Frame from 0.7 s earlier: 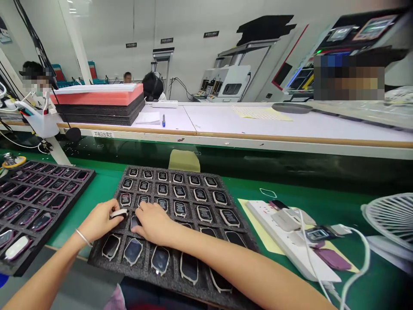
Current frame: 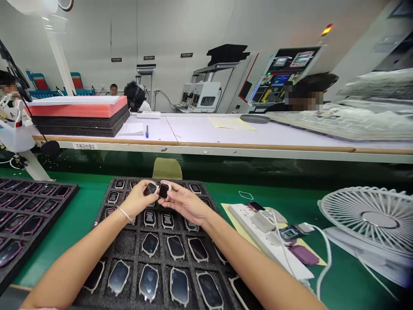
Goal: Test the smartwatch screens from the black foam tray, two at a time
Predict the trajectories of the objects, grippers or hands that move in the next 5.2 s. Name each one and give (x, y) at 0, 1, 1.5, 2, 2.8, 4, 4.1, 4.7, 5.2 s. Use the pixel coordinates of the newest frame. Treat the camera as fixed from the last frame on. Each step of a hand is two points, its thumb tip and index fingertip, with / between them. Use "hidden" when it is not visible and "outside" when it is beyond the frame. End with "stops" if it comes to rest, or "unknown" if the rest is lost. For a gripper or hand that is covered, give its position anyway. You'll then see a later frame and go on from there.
silver-framed smartwatch: (164, 190) (165, 198) (166, 199) (165, 199) (166, 200) (166, 201) (166, 200) (170, 196) (170, 196)
left hand: (160, 194)/(155, 185) (153, 201)/(152, 191) (154, 201)/(153, 191) (155, 201)/(154, 191) (155, 202)/(154, 191) (158, 202)/(156, 193) (158, 202)/(155, 192) (153, 191)/(153, 185) (157, 196)/(154, 189)
right hand: (166, 192)/(160, 183) (169, 202)/(158, 189) (170, 203)/(160, 190) (170, 204)/(160, 191) (170, 204)/(161, 191) (171, 205)/(161, 192) (171, 204)/(161, 191) (172, 191)/(164, 188) (169, 200)/(165, 189)

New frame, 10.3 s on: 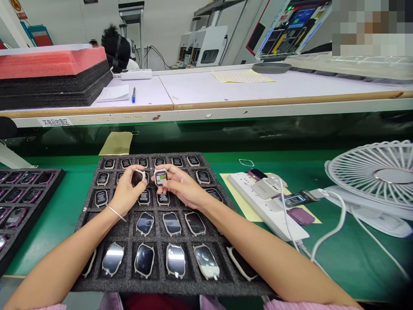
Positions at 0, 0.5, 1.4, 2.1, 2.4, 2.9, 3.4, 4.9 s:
silver-framed smartwatch: (137, 178) (137, 178) (138, 179) (137, 178) (137, 178) (137, 178) (137, 178) (146, 178)
right hand: (160, 184)/(156, 169) (161, 184)/(156, 170) (160, 184)/(156, 170) (159, 184)/(155, 171) (159, 184)/(155, 172) (159, 185)/(155, 172) (159, 185)/(155, 172) (164, 169)/(159, 169)

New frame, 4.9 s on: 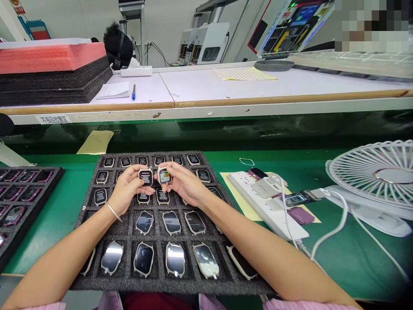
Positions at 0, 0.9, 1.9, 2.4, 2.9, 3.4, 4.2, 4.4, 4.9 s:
silver-framed smartwatch: (146, 177) (147, 178) (147, 178) (145, 177) hidden hidden (135, 162) (136, 165) (139, 166)
silver-framed smartwatch: (165, 176) (163, 177) (163, 177) (162, 176) (173, 189) (161, 172) (154, 161) (155, 164) (160, 164)
right hand: (164, 167)/(159, 167) (162, 171)/(158, 170) (161, 180)/(158, 170) (161, 183)/(157, 168) (180, 217)/(164, 168) unknown

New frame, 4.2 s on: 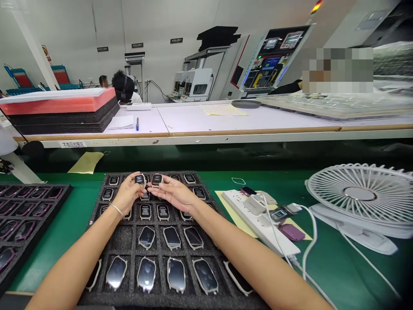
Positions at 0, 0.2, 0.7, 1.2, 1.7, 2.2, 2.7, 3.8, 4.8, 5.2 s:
silver-framed smartwatch: (139, 180) (140, 182) (143, 183) (143, 185) (141, 181) (125, 169) (133, 188) (150, 182) (151, 184) (145, 172)
silver-framed smartwatch: (156, 179) (157, 182) (161, 182) (163, 182) (169, 175) (190, 163) (265, 203) (166, 183) (167, 186) (162, 175)
left hand: (144, 186)/(141, 173) (140, 180)/(141, 174) (140, 177)/(144, 176) (141, 178)/(144, 177) (137, 173)/(141, 171) (119, 163)/(124, 160) (114, 193)/(130, 185) (154, 191)/(148, 170) (152, 190)/(150, 176) (143, 172)/(144, 161)
right hand: (157, 184)/(155, 177) (157, 183)/(155, 177) (165, 175)/(158, 175) (165, 175)/(158, 176) (173, 168)/(165, 168) (198, 154)/(189, 154) (293, 201)/(223, 184) (167, 193)/(161, 174) (165, 178)/(163, 177) (163, 167)/(157, 165)

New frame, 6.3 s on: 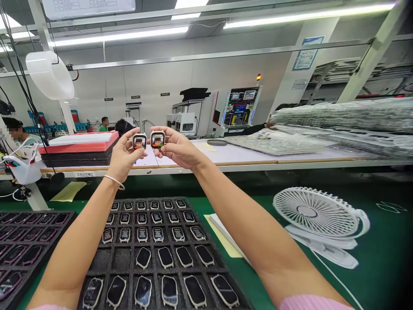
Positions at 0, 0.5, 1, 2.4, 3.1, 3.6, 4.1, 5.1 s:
silver-framed smartwatch: (139, 141) (138, 144) (143, 199) (144, 208) (135, 217) (127, 224) (106, 247) (104, 257)
silver-framed smartwatch: (157, 139) (158, 141) (157, 198) (157, 206) (151, 216) (145, 224) (129, 243) hidden
left hand: (147, 149)/(139, 129) (147, 151)/(138, 132) (148, 205)/(144, 189) (146, 211)/(145, 200) unknown
right hand: (161, 151)/(151, 130) (159, 151)/(152, 132) (158, 206)/(153, 189) (158, 209)/(153, 200) unknown

